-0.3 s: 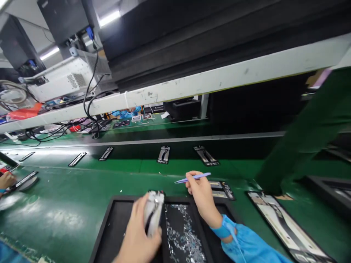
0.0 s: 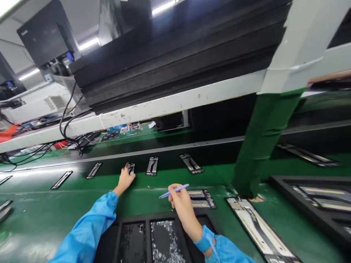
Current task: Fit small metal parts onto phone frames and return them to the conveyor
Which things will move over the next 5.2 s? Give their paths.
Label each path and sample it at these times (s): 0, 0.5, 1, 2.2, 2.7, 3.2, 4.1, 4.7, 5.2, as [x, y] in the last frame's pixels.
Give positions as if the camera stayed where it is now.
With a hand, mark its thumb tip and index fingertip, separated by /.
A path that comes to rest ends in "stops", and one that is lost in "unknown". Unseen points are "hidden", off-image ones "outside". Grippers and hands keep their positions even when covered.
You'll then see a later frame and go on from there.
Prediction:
purple tweezers: [174, 191] [176, 188] hidden [182, 214] [185, 212] [185, 216] [184, 215] [165, 216] [160, 225]
phone frame with black ribbon cable: [131, 169] [151, 170] stops
phone frame with black ribbon cable: [152, 166] [156, 162] [154, 176] outside outside outside outside outside outside
left hand: [136, 171]/[132, 166] [159, 165]/[154, 162] [157, 184]/[145, 168] [165, 251]/[163, 240] [163, 240]/[159, 240] [162, 241]/[159, 240] [161, 240]/[159, 239] outside outside

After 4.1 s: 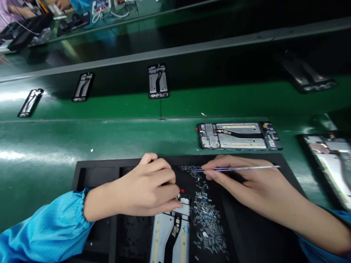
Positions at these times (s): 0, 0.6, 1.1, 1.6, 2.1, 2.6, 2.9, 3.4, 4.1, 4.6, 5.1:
purple tweezers: [235, 169] [219, 191] [190, 194] [191, 195] [232, 181] [213, 185] [207, 185] [182, 167] [143, 177] [138, 183] [139, 182]
phone frame with black ribbon cable: [171, 234] [172, 229] [171, 228] [170, 229] [167, 235] [166, 235] [166, 234] [168, 231] [173, 224] [169, 231] [170, 231]
left hand: [184, 203]/[174, 193] outside/[186, 233] outside/[185, 231] outside/[186, 230] outside/[186, 231] outside/[186, 231] outside/[187, 231] outside/[186, 232] [182, 244]/[184, 223] [182, 260]/[186, 231] outside/[185, 231]
right hand: [206, 171]/[210, 186] [189, 188]/[177, 188] [170, 192]/[166, 196] [170, 194]/[162, 194] [190, 181]/[190, 176] [189, 180]/[203, 181] [187, 183]/[200, 184] [155, 176]/[162, 164] [133, 181]/[129, 183] [127, 187]/[124, 187] [128, 186]/[126, 186]

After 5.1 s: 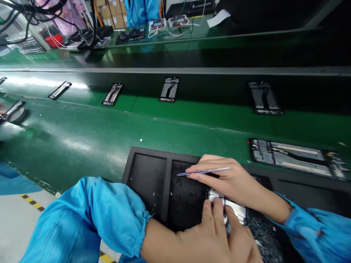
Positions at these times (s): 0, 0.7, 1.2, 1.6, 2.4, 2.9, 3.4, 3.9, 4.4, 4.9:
purple tweezers: [203, 172] [205, 170] [273, 180] [268, 183] [293, 166] [295, 169] outside [348, 169] outside [317, 187]
phone frame with black ribbon cable: [227, 226] [226, 229] [236, 245] [234, 242] [233, 227] [210, 157] [195, 111] [184, 77] [224, 89] [224, 89]
phone frame with black ribbon cable: [169, 89] [169, 89] [169, 89] [169, 89] [169, 89] [169, 89] [169, 89] [169, 89] [251, 100] [245, 250]
left hand: [249, 262]/[249, 229] outside/[253, 230] [212, 175]/[213, 182] [217, 187]/[214, 182] [219, 187]/[212, 183] unknown
right hand: [191, 173]/[185, 174] [195, 169]/[189, 173] [257, 179]/[246, 189] [251, 181]/[249, 194] [290, 158]/[260, 164] [297, 165]/[263, 164] outside/[299, 159] outside/[304, 167] outside/[308, 164] [318, 185]/[294, 174]

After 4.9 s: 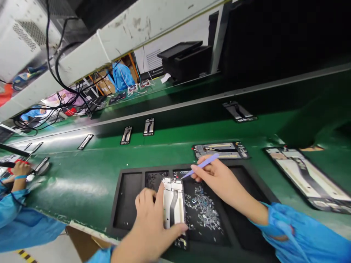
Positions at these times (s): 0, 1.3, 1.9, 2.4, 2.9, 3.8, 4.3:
purple tweezers: [200, 166] [199, 166] [207, 168] [207, 166] [206, 159] [178, 160] [176, 166]
phone frame with black ribbon cable: [174, 210] [173, 191] [173, 186] [173, 189] [173, 192] [170, 190] [169, 189]
left hand: [181, 219]/[163, 184] [182, 185]/[177, 177] [179, 190]/[180, 192] unknown
right hand: [191, 164]/[198, 162] [187, 163]/[195, 168] [196, 168]/[194, 169] [195, 165]/[195, 167] [197, 160]/[198, 167] [168, 165]/[169, 170] [166, 168]/[166, 170]

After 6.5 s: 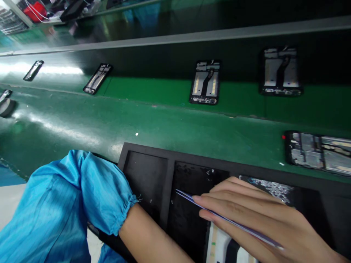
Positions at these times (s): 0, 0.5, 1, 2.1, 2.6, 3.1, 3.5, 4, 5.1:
purple tweezers: [228, 219] [340, 212] hidden outside [333, 163] [325, 189] [319, 186] [313, 185] outside
phone frame with black ribbon cable: hidden hidden outside [265, 261] outside outside outside outside outside
right hand: [211, 213]/[192, 203] [268, 193]/[259, 205] unknown

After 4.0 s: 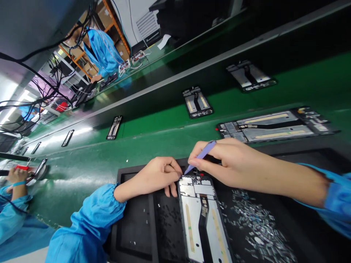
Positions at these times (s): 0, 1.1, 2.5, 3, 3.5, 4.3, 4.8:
purple tweezers: [200, 157] [214, 124] [325, 74] outside outside [244, 168] [237, 163]
phone frame with black ribbon cable: [203, 223] [206, 228] [167, 108] [176, 98] stops
phone frame with black ribbon cable: [197, 102] [197, 102] [197, 102] [217, 93] [193, 184] [212, 228] [216, 235]
left hand: [179, 179]/[180, 176] [179, 181]/[179, 177] [172, 117]/[160, 106] [249, 82]/[208, 78] [232, 197]/[189, 154] [209, 202]/[207, 181] [215, 200]/[205, 181]
right hand: [189, 160]/[195, 170] [204, 123]/[207, 132] [322, 65]/[289, 76] outside/[346, 54] outside/[310, 62] [222, 163]/[231, 174] [215, 165]/[231, 179]

